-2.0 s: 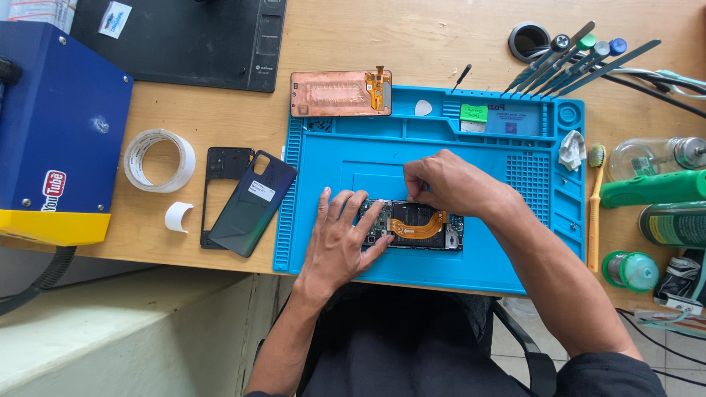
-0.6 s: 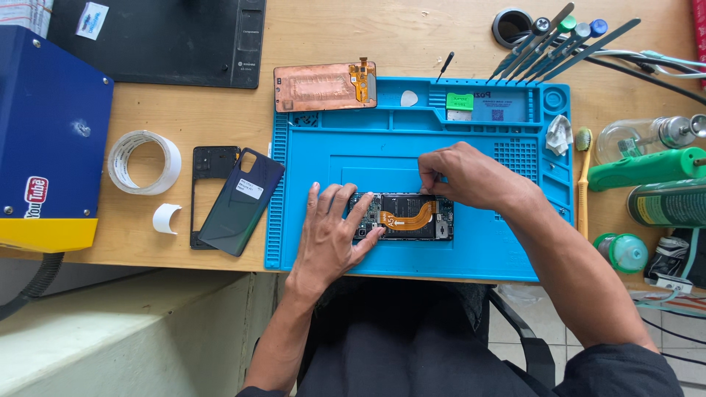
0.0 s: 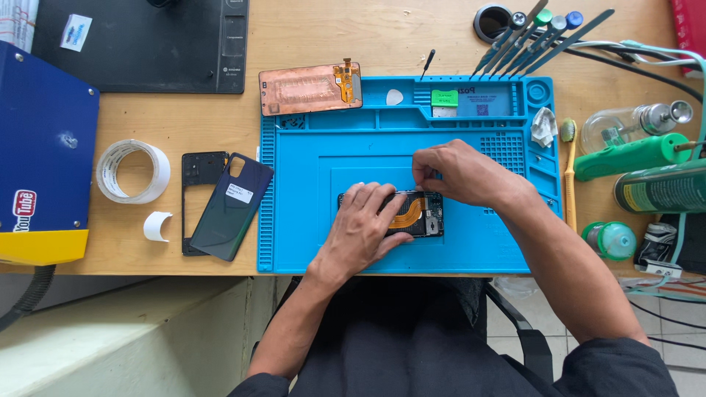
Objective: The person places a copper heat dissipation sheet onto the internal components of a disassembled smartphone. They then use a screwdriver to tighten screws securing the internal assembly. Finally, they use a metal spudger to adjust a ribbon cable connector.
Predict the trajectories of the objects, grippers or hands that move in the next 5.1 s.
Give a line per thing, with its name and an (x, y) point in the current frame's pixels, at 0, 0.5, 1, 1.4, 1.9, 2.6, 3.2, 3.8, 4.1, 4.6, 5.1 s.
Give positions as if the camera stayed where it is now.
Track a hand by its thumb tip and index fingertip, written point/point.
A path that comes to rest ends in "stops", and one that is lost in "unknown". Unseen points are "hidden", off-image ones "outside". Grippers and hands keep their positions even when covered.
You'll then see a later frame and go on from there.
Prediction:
left hand: (410, 238)/(404, 196) (408, 241)/(404, 195) (409, 241)/(414, 199) (410, 241)/(415, 197) (409, 244)/(420, 194) (414, 243)/(427, 190) (415, 238)/(428, 188) (416, 239)/(424, 189) (416, 239)/(424, 191) (416, 238)/(427, 190) (418, 238)/(430, 188)
right hand: (420, 187)/(419, 186) (423, 191)/(420, 188) (425, 189)/(423, 187) (437, 190)/(434, 183) (448, 191)/(445, 187) (443, 200)/(439, 197) (444, 201)/(443, 198) (436, 197)/(438, 193) (439, 190)/(440, 191) (450, 196)/(451, 189) (450, 206)/(442, 197)

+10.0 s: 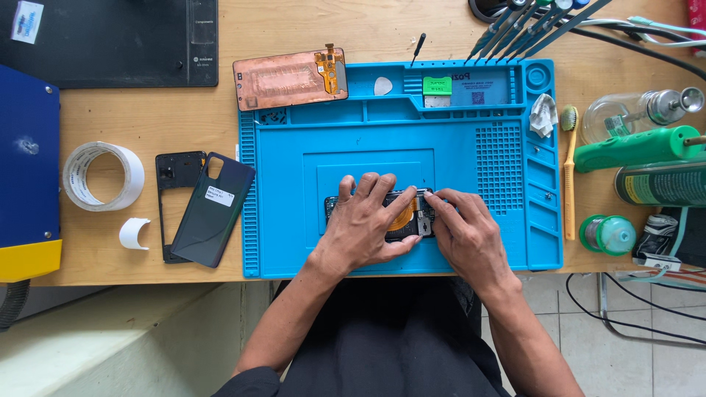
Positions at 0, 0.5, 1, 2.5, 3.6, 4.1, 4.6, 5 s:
left hand: (411, 240)/(412, 194) (411, 240)/(412, 193) (412, 241)/(412, 194) (357, 249)/(336, 187) (364, 239)/(340, 185) (361, 236)/(329, 176) (358, 239)/(332, 177) (310, 165)/(276, 118)
right hand: (442, 209)/(426, 199) (442, 208)/(424, 198) (443, 209)/(421, 197) (446, 220)/(433, 186) (559, 87)/(663, 11) (482, 129)/(495, 111) (387, 241)/(397, 182) (385, 239)/(392, 190)

